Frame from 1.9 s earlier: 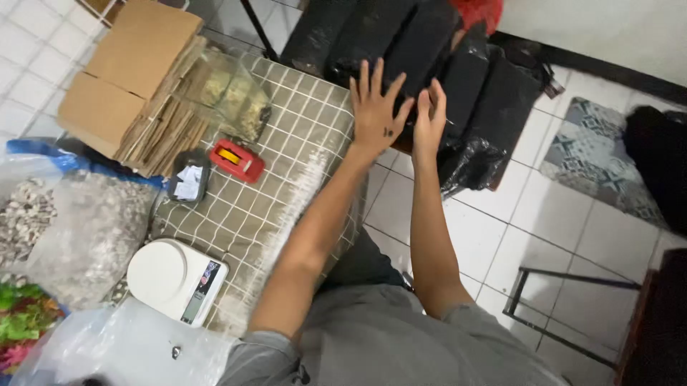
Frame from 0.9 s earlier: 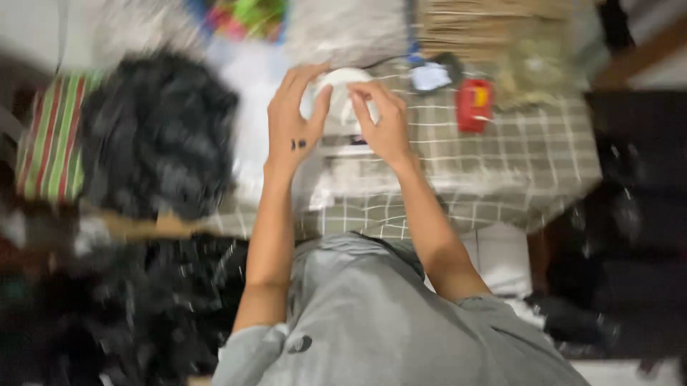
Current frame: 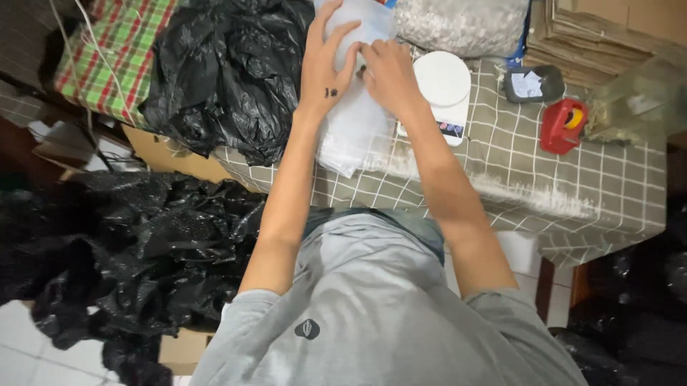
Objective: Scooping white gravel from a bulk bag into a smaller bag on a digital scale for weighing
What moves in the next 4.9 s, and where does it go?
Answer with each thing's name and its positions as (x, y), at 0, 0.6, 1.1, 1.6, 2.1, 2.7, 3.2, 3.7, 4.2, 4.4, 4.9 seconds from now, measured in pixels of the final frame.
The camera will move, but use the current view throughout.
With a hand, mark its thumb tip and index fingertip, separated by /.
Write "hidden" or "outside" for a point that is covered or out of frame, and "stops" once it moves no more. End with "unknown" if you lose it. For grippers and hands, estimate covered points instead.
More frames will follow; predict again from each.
small clear plastic bag: (354, 96) (366, 64) (401, 55) (457, 33) (465, 17) (493, 17) (479, 8) (457, 14) (445, 26) (438, 40) (493, 6)
left hand: (353, 40)/(358, 22) (331, 21)/(338, 10) (351, 37)/(359, 16) (382, 78)/(377, 40) outside (437, 19)/outside (424, 17)/(437, 8) (441, 21)/(416, 36) (415, 33)/(413, 31) (402, 31)/(420, 29) (440, 24)/(443, 10)
right hand: (365, 68)/(362, 50) (405, 29)/(404, 21) (458, 16)/(448, 10) (507, 20)/(497, 19) outside (581, 21)/(587, 22) (442, 40)/(449, 17) (464, 24)/outside (489, 15)/outside (478, 25)/outside (520, 36)/(539, 21)

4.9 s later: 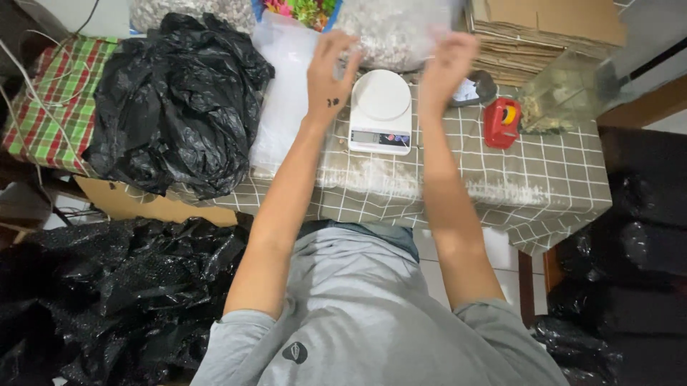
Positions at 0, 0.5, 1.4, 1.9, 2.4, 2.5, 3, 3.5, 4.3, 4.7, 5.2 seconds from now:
small clear plastic bag: (399, 32) (391, 35) (368, 50) (395, 49) (376, 65) (380, 69) (369, 56) (374, 53) (382, 15) outside outside
left hand: (358, 53)/(357, 41) (366, 59)/(363, 58) (347, 46)/(338, 40) (371, 59)/(374, 58) (359, 62)/(363, 47) (375, 76)/(373, 57) (352, 62)/(362, 69) (360, 65)/(366, 66) (371, 45)/(384, 30) outside outside
right hand: (435, 54)/(445, 39) (393, 50)/(399, 43) (363, 71)/(370, 60) (394, 50)/(399, 47) (390, 50)/(390, 47) (395, 42)/(396, 46) (378, 52)/(385, 53) (392, 60)/(380, 57) (390, 39)/(396, 27) outside outside

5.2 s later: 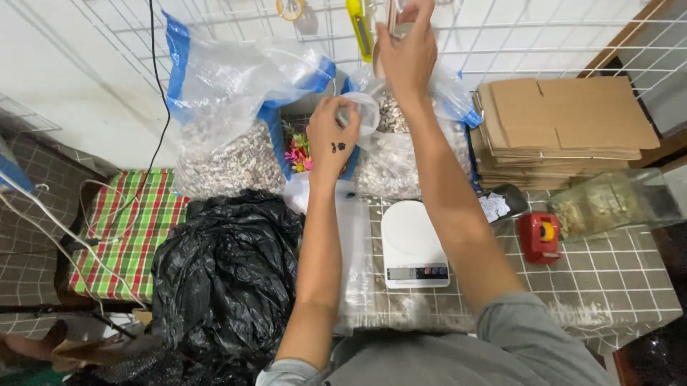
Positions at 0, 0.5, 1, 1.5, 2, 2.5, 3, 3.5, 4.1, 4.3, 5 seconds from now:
small clear plastic bag: (360, 116) (354, 105) (361, 107) (373, 83) (404, 81) (402, 79) (374, 76) (377, 105) (383, 105) (390, 108) (396, 110)
pale pink plastic scoop: (386, 38) (446, 75) (423, 86) (438, 95) (438, 107) (423, 111) (426, 104) (446, 106) (444, 102) (456, 96) (439, 88)
left hand: (354, 107)/(355, 110) (343, 99)/(348, 97) (349, 107)/(356, 97) (380, 92)/(351, 65) (388, 119)/(388, 82) (394, 116)/(385, 80) (364, 97)/(364, 78) (365, 106)/(372, 96) (377, 104)/(377, 97) (384, 105)/(386, 95) (397, 108)/(392, 85)
right hand: (380, 21)/(407, 11) (431, 54)/(438, 74) (427, 90)/(425, 84) (442, 88)/(440, 85) (450, 77)/(457, 88) (436, 76)/(442, 87) (429, 74)/(441, 86) (455, 87)/(458, 85) (472, 89)/(487, 78) (486, 88)/(501, 78) (470, 81)/(478, 71)

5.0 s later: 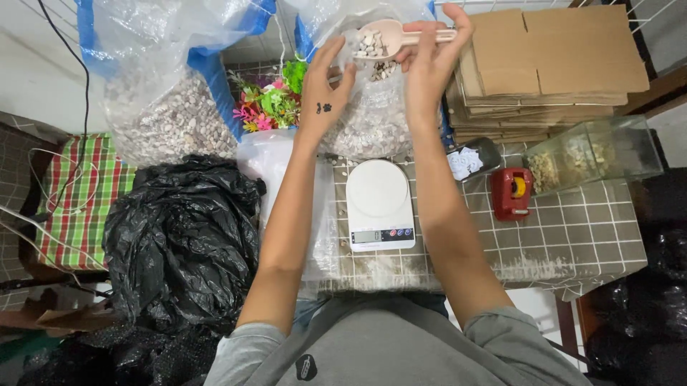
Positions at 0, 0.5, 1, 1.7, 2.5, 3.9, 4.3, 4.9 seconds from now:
small clear plastic bag: (352, 66) (353, 67) (341, 61) (338, 68) (340, 63) (331, 58) (331, 55) (332, 61)
pale pink plastic scoop: (391, 38) (383, 39) (396, 45) (390, 54) (365, 48) (385, 52) (400, 34) (352, 32)
left hand: (353, 64)/(345, 35) (348, 65)/(343, 32) (335, 65)/(327, 36) (328, 70)/(336, 52) (327, 68)/(331, 36) (317, 56)/(315, 33) (314, 53)/(320, 36) (314, 56)/(318, 38)
right hand: (431, 25)/(442, 12) (415, 31)/(416, 18) (426, 23)/(438, 7) (417, 48)/(428, 35) (373, 40)/(378, 20) (412, 39)/(413, 44) (440, 33)/(444, 25) (359, 52)/(355, 34)

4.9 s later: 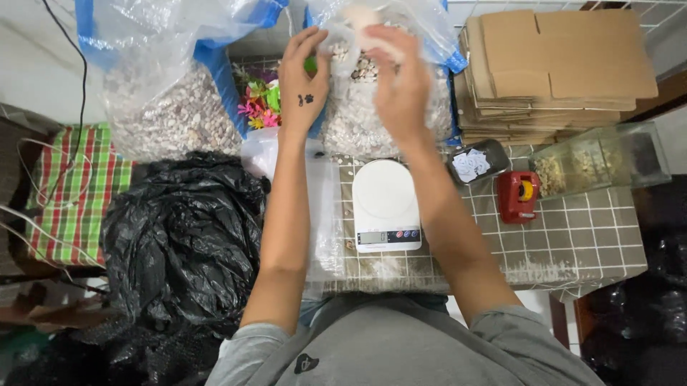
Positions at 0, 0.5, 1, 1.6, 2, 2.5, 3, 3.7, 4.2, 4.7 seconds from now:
small clear plastic bag: (341, 56) (340, 49) (343, 43) (350, 54) (341, 54) (328, 59) (328, 62) (330, 58) (332, 58) (336, 53)
pale pink plastic scoop: (367, 27) (383, 61) (388, 50) (396, 25) (407, 26) (389, 62) (404, 24) (396, 46) (388, 61) (402, 39)
left hand: (324, 50)/(328, 32) (350, 75)/(342, 61) (350, 58)/(346, 54) (343, 55)/(340, 30) (328, 51)/(322, 26) (296, 54)/(315, 49) (309, 56)/(316, 45) (311, 55)/(320, 35) (323, 49)/(315, 22) (320, 42)/(316, 31)
right hand: (374, 48)/(370, 29) (406, 34)/(410, 32) (417, 42)/(426, 33) (438, 25)/(445, 10) (422, 25)/(428, 4) (415, 33)/(420, 37) (408, 37)/(403, 18) (409, 43)/(405, 20) (414, 38)/(410, 46) (442, 34)/(438, 30)

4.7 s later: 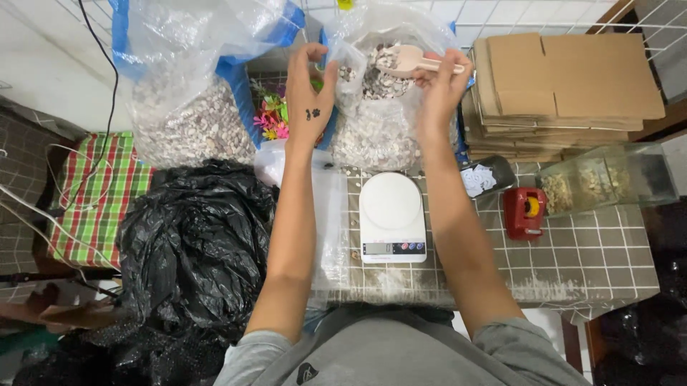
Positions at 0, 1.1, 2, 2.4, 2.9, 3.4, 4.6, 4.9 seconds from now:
small clear plastic bag: (347, 73) (346, 72) (359, 72) (350, 74) (351, 77) (366, 70) (351, 61) (352, 58)
pale pink plastic scoop: (410, 61) (407, 75) (397, 53) (414, 64) (405, 74) (427, 55) (426, 52) (420, 59)
left hand: (333, 63)/(329, 53) (329, 65)/(329, 50) (346, 70)/(350, 51) (338, 67)/(336, 54) (336, 72)/(339, 50) (350, 70)/(346, 46) (336, 67)/(329, 39) (363, 76)/(327, 38)
right hand: (448, 57)/(445, 54) (429, 58)/(424, 54) (434, 51)/(429, 47) (435, 48)/(429, 44) (434, 60)/(430, 61) (473, 49)/(469, 45) (457, 42)/(456, 30) (442, 43)/(439, 37)

